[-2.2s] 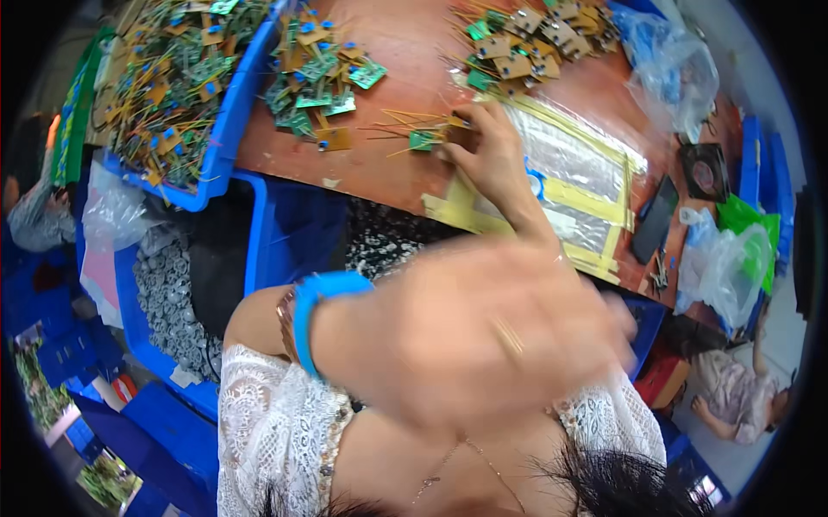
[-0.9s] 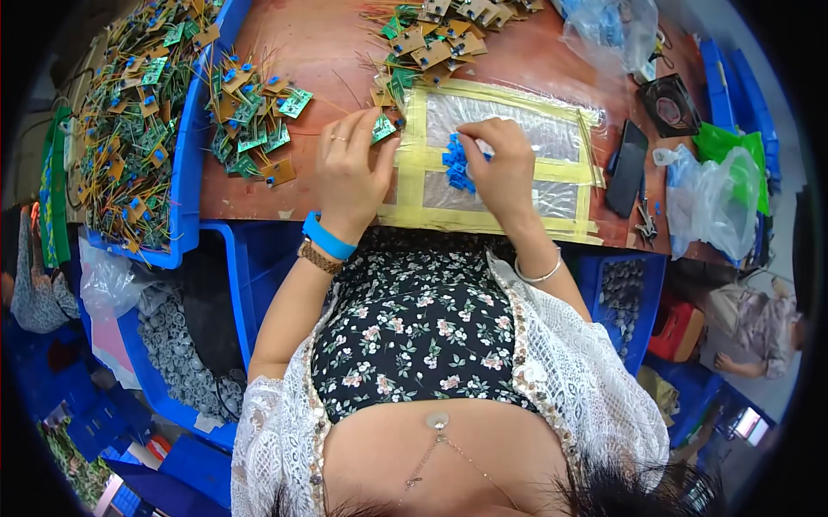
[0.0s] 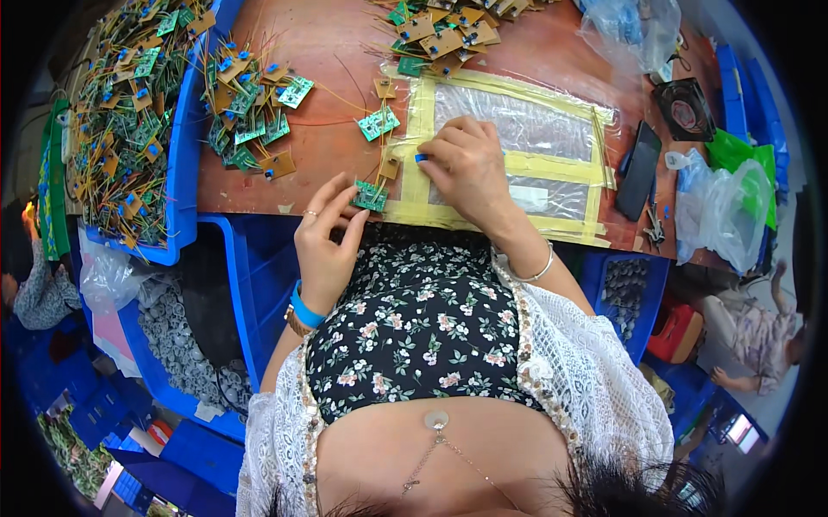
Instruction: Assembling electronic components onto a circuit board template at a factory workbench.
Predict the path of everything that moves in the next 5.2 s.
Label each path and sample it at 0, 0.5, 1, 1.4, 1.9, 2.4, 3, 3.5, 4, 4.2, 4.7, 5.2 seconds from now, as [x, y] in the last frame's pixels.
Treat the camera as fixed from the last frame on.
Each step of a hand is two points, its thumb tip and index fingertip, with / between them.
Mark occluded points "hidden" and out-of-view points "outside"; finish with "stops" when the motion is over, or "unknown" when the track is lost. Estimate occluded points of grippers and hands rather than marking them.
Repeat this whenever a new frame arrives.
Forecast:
wired green and brown circuit board: [371, 195] [394, 169] [393, 176] [392, 178] [387, 176] [387, 177] [388, 178] hidden hidden hidden hidden hidden
wired green and brown circuit board: [378, 123] [378, 123] [378, 123] [378, 123] [378, 123] [378, 123] [378, 123] [380, 124] [408, 157] [407, 159] stops
small blue plastic cap: [420, 158] [415, 163] [409, 168] [405, 168] [395, 170] [385, 172] [388, 173] hidden hidden hidden hidden hidden
small blue plastic cap: hidden hidden hidden hidden hidden hidden hidden hidden hidden [452, 134] [430, 149] [403, 157]
left hand: [364, 214]/[359, 191] [395, 215]/[396, 178] [400, 222]/[399, 187] [399, 224]/[397, 187] [398, 223]/[398, 187] [401, 222]/[397, 187] [393, 222]/[392, 189] [385, 148]/[387, 119] [394, 201]/[409, 173] [397, 205]/[411, 174] [403, 206]/[408, 174] [407, 209]/[414, 176]
right hand: [427, 162]/[429, 155] [421, 175]/[421, 169] [421, 175]/[423, 169] [415, 172]/[418, 164] [395, 176]/[402, 170] [393, 173]/[400, 171] [404, 172]/[407, 169] [509, 151]/[510, 136] [481, 128]/[478, 118] [461, 134]/[458, 123] [437, 152]/[440, 147] [414, 154]/[419, 149]

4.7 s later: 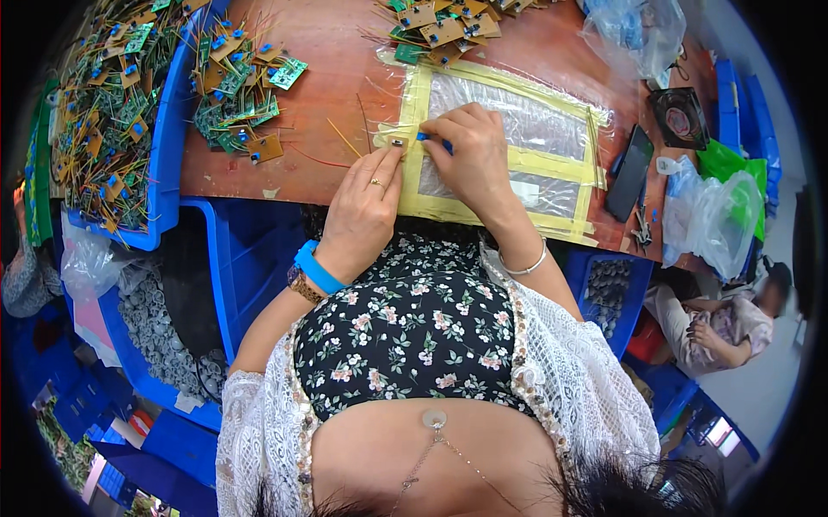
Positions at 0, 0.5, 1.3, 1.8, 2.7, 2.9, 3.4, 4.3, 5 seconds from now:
wired green and brown circuit board: [396, 145] [391, 146] hidden hidden [209, 89] stops
wired green and brown circuit board: hidden hidden hidden hidden [359, 130] [364, 155] [387, 139] [395, 141] [388, 142]
small blue plastic cap: [422, 136] [394, 142] hidden hidden hidden hidden hidden hidden hidden
small blue plastic cap: hidden hidden hidden hidden hidden hidden [445, 109] [416, 135] [394, 135]
left hand: [391, 193]/[398, 161] [395, 196]/[404, 162] [401, 194]/[406, 161] [274, 56]/[254, 14] [357, 171]/[374, 142] [371, 175]/[382, 147] [383, 187]/[407, 154] [394, 191]/[404, 158] [399, 190]/[404, 158]
right hand: [429, 140]/[432, 134] [405, 141]/[410, 135] [403, 140]/[410, 138] [462, 120]/[464, 108] [452, 110]/[452, 103] [462, 103]/[463, 98] [453, 111]/[456, 107] [426, 139]/[429, 132] [403, 137]/[411, 135]

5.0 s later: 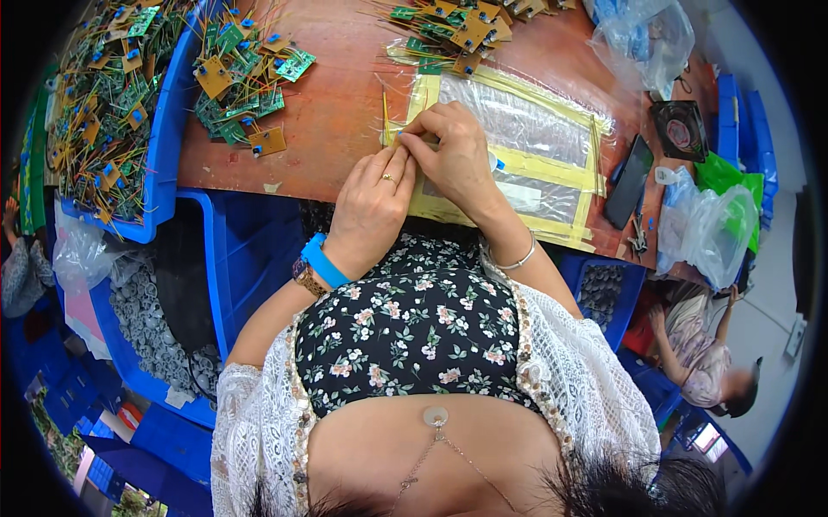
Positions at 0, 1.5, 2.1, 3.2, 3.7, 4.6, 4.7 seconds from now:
wired green and brown circuit board: [396, 141] [298, 67] stops
wired green and brown circuit board: hidden [464, 63] [453, 97] [394, 114] [406, 140] stops
left hand: [402, 190]/[409, 158] [426, 86]/[418, 60] [398, 89]/[403, 65] [383, 104]/[387, 88] [393, 167]/[408, 138] [410, 184]/[417, 151] [410, 184]/[417, 152]
right hand: [408, 136]/[417, 135] [455, 124]/[457, 118] [467, 123]/[467, 111] [458, 104]/[460, 90] [461, 125]/[462, 113] [418, 136]/[427, 133] [418, 137]/[427, 134]

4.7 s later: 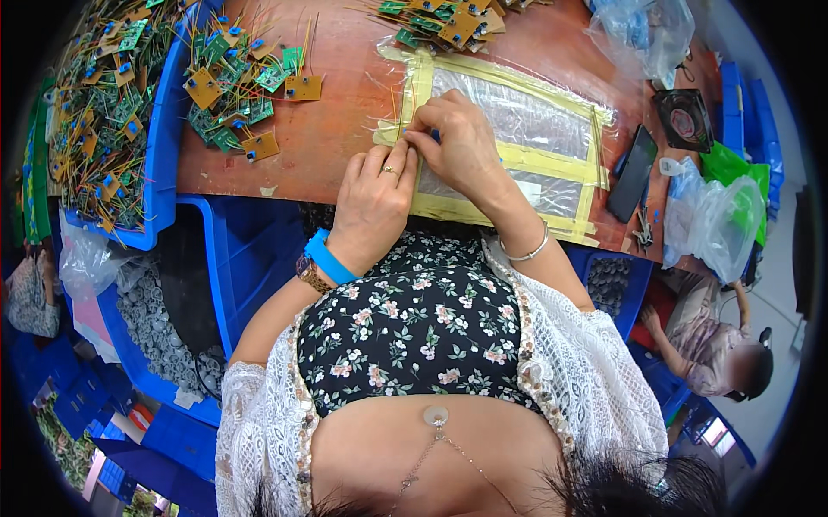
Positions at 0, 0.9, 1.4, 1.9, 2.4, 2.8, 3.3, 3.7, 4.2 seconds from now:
wired green and brown circuit board: hidden hidden hidden hidden hidden [377, 66] [400, 25] [375, 83] [368, 116]
small blue plastic cap: hidden [436, 133] [434, 127] [427, 128] [422, 135] [418, 140] [412, 138] [410, 141] [411, 145]
left hand: [406, 183]/[413, 149] [307, 83]/[295, 36] [408, 48]/[404, 31] [393, 54]/[392, 31] [407, 38]/[411, 24] [357, 75]/[366, 65] [393, 12]/[404, 3] [375, 66]/[383, 62] [361, 103]/[363, 93]
right hand: [413, 134]/[422, 131] [446, 136]/[442, 123] [447, 135]/[449, 123] [435, 132]/[437, 123] [414, 143]/[415, 141] [442, 136]/[439, 130] [421, 143]/[425, 137] [414, 147]/[420, 145] [420, 153]/[425, 146]

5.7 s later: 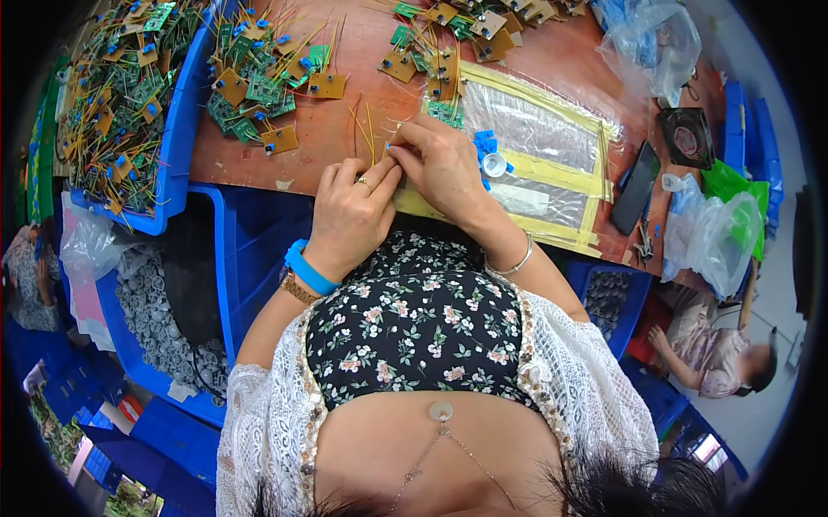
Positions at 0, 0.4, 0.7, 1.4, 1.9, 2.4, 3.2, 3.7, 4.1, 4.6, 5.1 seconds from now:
wired green and brown circuit board: [386, 158] [388, 157] [390, 155] [303, 85] [303, 85] [303, 85] [303, 85] [303, 85] [303, 85] hidden hidden
wired green and brown circuit board: [445, 114] [445, 114] [445, 114] [434, 128] [426, 139] [420, 146] [417, 145] [419, 145] [408, 134] hidden hidden
wired green and brown circuit board: [442, 66] [442, 66] [442, 66] [442, 66] [442, 66] [442, 66] [442, 66] [442, 66] [442, 66] [440, 65] [404, 79]
small blue plastic cap: hidden hidden hidden hidden [480, 121] [457, 128] [416, 140] [418, 141] [414, 126] hidden hidden
left hand: [389, 197]/[398, 167] [390, 200]/[399, 167] [389, 195]/[399, 166] [439, 130]/[451, 107] [405, 176]/[417, 160] [403, 187]/[420, 163] [410, 189]/[419, 161] [413, 188]/[420, 162] [386, 173]/[404, 139] [437, 81]/[425, 56] [400, 87]/[406, 55]
right hand: [397, 147]/[402, 142] [398, 147]/[406, 146] [401, 151]/[408, 147] [491, 135]/[491, 127] [488, 127]/[494, 126] [462, 133]/[467, 129] [426, 142]/[433, 139] [429, 143]/[436, 140] [490, 123]/[491, 114] [466, 124]/[468, 118] [465, 129]/[470, 123]

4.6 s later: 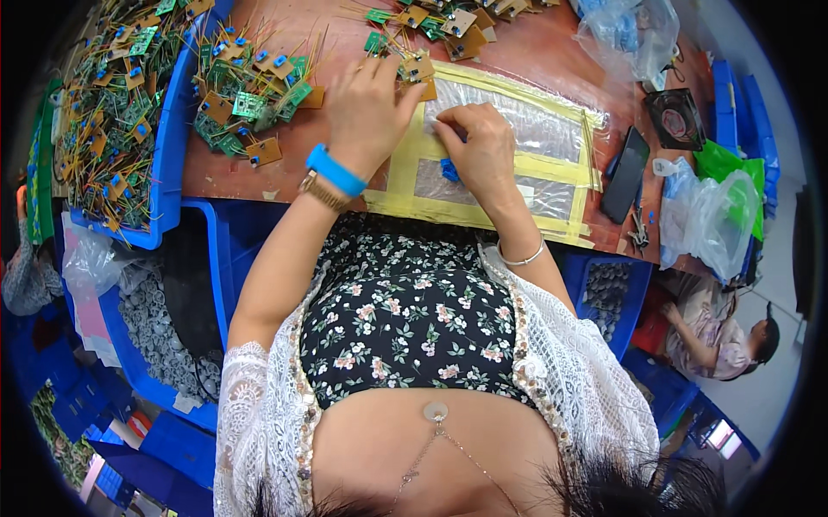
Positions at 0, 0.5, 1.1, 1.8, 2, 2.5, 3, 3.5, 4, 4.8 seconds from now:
wired green and brown circuit board: [417, 67] [379, 84] [395, 144] [393, 144] [393, 144] [397, 144] [364, 120] hidden hidden hidden
wired green and brown circuit board: [423, 90] [423, 90] [423, 90] [423, 90] [423, 90] [423, 90] [423, 90] [423, 90] [391, 93] [398, 143]
small blue plastic cap: hidden [440, 125] [429, 129] [393, 138] [390, 134] [380, 122] [368, 109] hidden hidden hidden
small blue plastic cap: hidden hidden hidden hidden hidden hidden hidden hidden [439, 128] [404, 138]
left hand: [415, 83]/[401, 59] [376, 92]/[379, 59] [394, 186]/[406, 160] [397, 189]/[404, 163] [399, 188]/[404, 164] [403, 189]/[406, 163] [349, 157]/[368, 126] [408, 101]/[398, 77] [376, 121]/[385, 97] [399, 185]/[407, 152]
right hand: [447, 123]/[449, 117] [446, 129]/[451, 123] [441, 136]/[444, 126] [403, 140]/[408, 135] [402, 137]/[410, 134] [406, 139]/[414, 138] [462, 118]/[466, 109] [448, 132]/[454, 126] [451, 130]/[450, 122] [414, 141]/[421, 136]

